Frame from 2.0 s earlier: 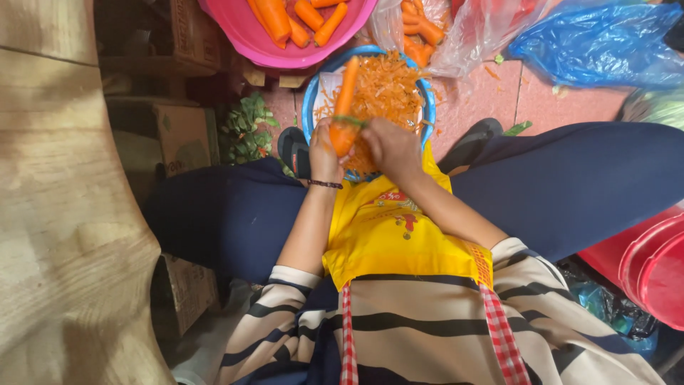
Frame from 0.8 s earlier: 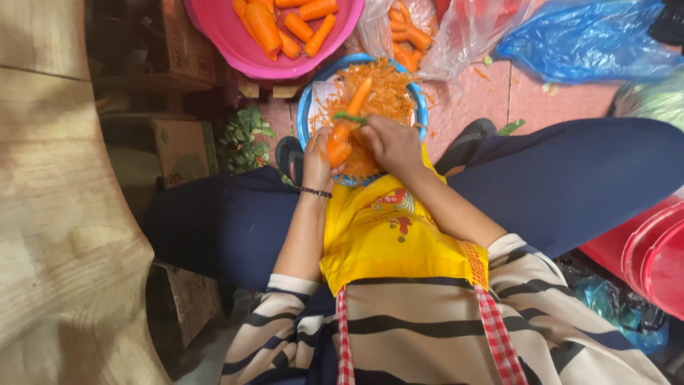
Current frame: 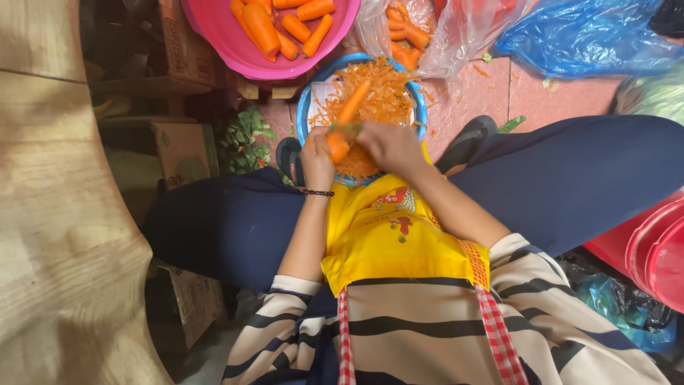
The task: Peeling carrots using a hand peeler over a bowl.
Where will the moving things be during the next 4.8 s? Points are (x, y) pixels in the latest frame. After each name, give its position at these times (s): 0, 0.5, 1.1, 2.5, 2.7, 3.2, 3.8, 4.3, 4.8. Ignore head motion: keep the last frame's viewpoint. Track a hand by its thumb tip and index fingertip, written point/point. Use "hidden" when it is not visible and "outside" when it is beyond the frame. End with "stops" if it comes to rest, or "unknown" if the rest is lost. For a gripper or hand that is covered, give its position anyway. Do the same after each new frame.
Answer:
long tapered carrot: (347, 120) (340, 123) (338, 132) (360, 137) (344, 123) (349, 126) (352, 134) (369, 144) (390, 133)
green hand peeler: (351, 128) (364, 107) (389, 107) (375, 108) (352, 129) (353, 132) (359, 122) (375, 111) (422, 104)
left hand: (318, 133)/(331, 129) (321, 128)/(337, 136) (310, 123)/(315, 113) (369, 146)/(356, 135) (343, 139)/(340, 129) (342, 144)/(342, 138) (344, 143)/(344, 136) (383, 155)/(362, 141) (367, 154)/(360, 169)
right hand: (358, 137)/(370, 141) (370, 121)/(379, 127) (373, 122)/(380, 127) (352, 125)/(369, 111) (359, 140)/(364, 140) (358, 145)/(366, 147) (370, 138)/(376, 139) (359, 136)/(372, 119) (410, 103)/(414, 112)

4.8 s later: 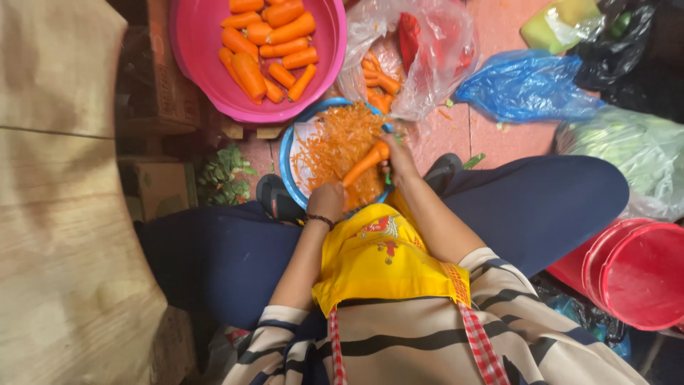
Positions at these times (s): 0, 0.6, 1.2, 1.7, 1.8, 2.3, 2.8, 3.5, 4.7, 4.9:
long tapered carrot: (366, 164) (274, 37) stops
green hand peeler: (393, 136) (332, 152) (437, 101) (382, 68) (366, 70) (385, 45) (458, 18) (407, 51) (424, 84) (423, 76)
clear plastic bag of carrots: (408, 59) (408, 59) (417, 58) (414, 54) (411, 54) (404, 43) (422, 45) (404, 43) (416, 64) (418, 55)
left hand: (344, 182)/(337, 197) (345, 177)/(341, 170) (341, 174)/(339, 171) (348, 178)/(345, 174) (347, 178)/(345, 175) (348, 182)/(346, 175) (352, 183)/(351, 175) (354, 179)/(352, 173) (407, 114)/(415, 90) (408, 92)/(415, 69)
right hand: (382, 135)/(386, 143) (317, 161)/(327, 147) (430, 111)/(437, 103) (385, 84)/(394, 72) (365, 84)/(378, 63) (376, 61)/(378, 47) (450, 24)/(450, 23) (418, 41)/(424, 43) (431, 89)/(427, 83) (435, 82)/(430, 77)

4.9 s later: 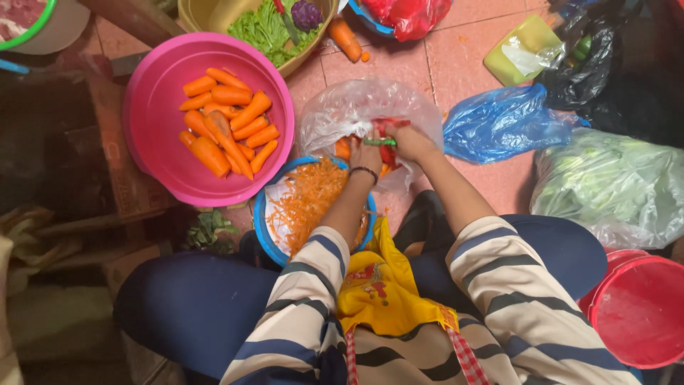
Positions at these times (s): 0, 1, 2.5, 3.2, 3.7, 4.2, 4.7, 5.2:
thick blunt carrot: (344, 38) (324, 93) (314, 266) (307, 259) (303, 245) (310, 248) (319, 248) (319, 255)
green hand peeler: (381, 141) (336, 88) (327, 247) (325, 238) (330, 233) (325, 230) (338, 222) (330, 229)
clear plastic bag of carrots: (370, 128) (347, 163) (331, 182) stops
left hand: (373, 151)/(375, 129) (332, 212)/(333, 199) (312, 233)/(308, 229) (300, 231)/(306, 227) (317, 239)/(309, 233) (300, 233)/(294, 222) (332, 239)/(316, 224) (325, 238)/(321, 226)
right hand: (393, 146)/(388, 141) (324, 100)/(336, 100) (321, 258)/(325, 252) (306, 261)/(306, 231) (317, 240)/(330, 241) (315, 239)/(321, 234) (319, 232)/(327, 223) (317, 233)/(323, 232)

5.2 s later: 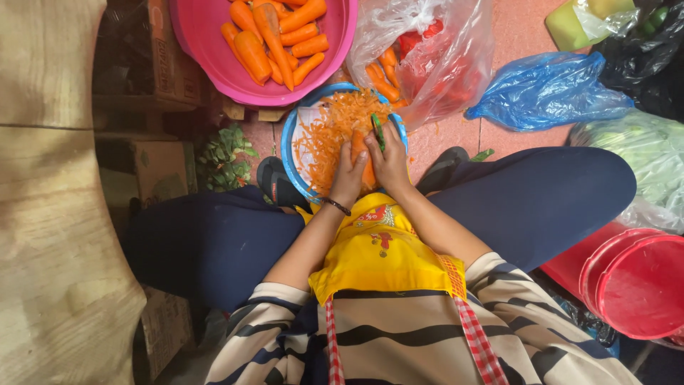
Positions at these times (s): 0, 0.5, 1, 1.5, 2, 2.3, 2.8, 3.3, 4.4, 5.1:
thick blunt carrot: (361, 158) (339, 144) (322, 140) (328, 142) (327, 132) (348, 150) (337, 146) (317, 132) (329, 136) (340, 146)
green hand peeler: (378, 134) (376, 132) (345, 143) (339, 146) (337, 151) (360, 114) (350, 117) (326, 155) (341, 135) (364, 109)
left hand: (365, 149)/(360, 139) (323, 127)/(329, 128) (303, 120)/(320, 129) (316, 124)/(326, 132) (310, 124)/(315, 115) (335, 137)/(344, 127) (319, 131)/(329, 121) (301, 124)/(307, 120) (311, 128)/(316, 119) (327, 136)/(336, 123)
right hand: (365, 135)/(369, 137) (364, 137)/(368, 135) (352, 155)/(354, 158) (348, 156)/(357, 160) (345, 160)/(356, 165) (370, 131)/(375, 129) (361, 132)/(368, 135) (335, 164)/(342, 161) (350, 147)/(355, 148) (373, 124)/(376, 129)

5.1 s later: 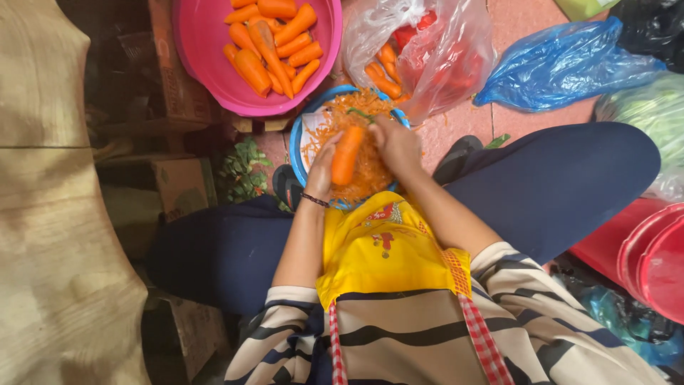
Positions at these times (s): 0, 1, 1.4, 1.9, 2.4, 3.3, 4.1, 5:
thick blunt carrot: (347, 154) (353, 90) (341, 88) (356, 118) (332, 99) (316, 99) (341, 104) (339, 104)
green hand peeler: (363, 115) (392, 112) (383, 101) (385, 88) (372, 117) (357, 132) (392, 101) (373, 117)
left hand: (333, 146)/(341, 133) (333, 88)/(339, 72) (322, 80)/(325, 74) (335, 98)/(355, 94) (314, 95)/(314, 77) (299, 94)/(300, 87) (322, 99)/(334, 86) (315, 98)/(326, 77)
right hand: (373, 129)/(378, 132) (381, 118)/(381, 119) (388, 121)/(387, 104) (395, 107)/(391, 96) (356, 131)/(367, 121) (362, 141)/(361, 131) (392, 114)/(391, 103) (372, 127)/(375, 119)

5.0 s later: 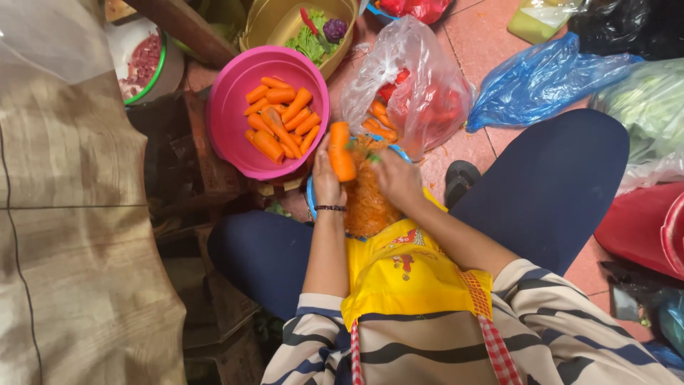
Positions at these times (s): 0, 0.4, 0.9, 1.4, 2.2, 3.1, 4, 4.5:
thick blunt carrot: (341, 152) (341, 153) (343, 153) (364, 154) (333, 156) (338, 164) (341, 163) (337, 143)
green hand peeler: (371, 156) (377, 143) (381, 135) (382, 137) (344, 175) (355, 136) (351, 154) (367, 159)
left hand: (320, 151)/(327, 134) (318, 152)/(326, 133) (317, 151)/(331, 132) (339, 152)/(350, 143) (315, 154)/(314, 140) (321, 157)/(328, 143) (323, 160)/(331, 153) (311, 142)/(324, 121)
right hand: (372, 165)/(373, 158) (381, 155)/(383, 151) (384, 147)/(382, 160) (373, 148)/(376, 148) (353, 181)/(357, 177) (368, 151)/(370, 149) (362, 166)/(368, 165) (371, 166)/(364, 163)

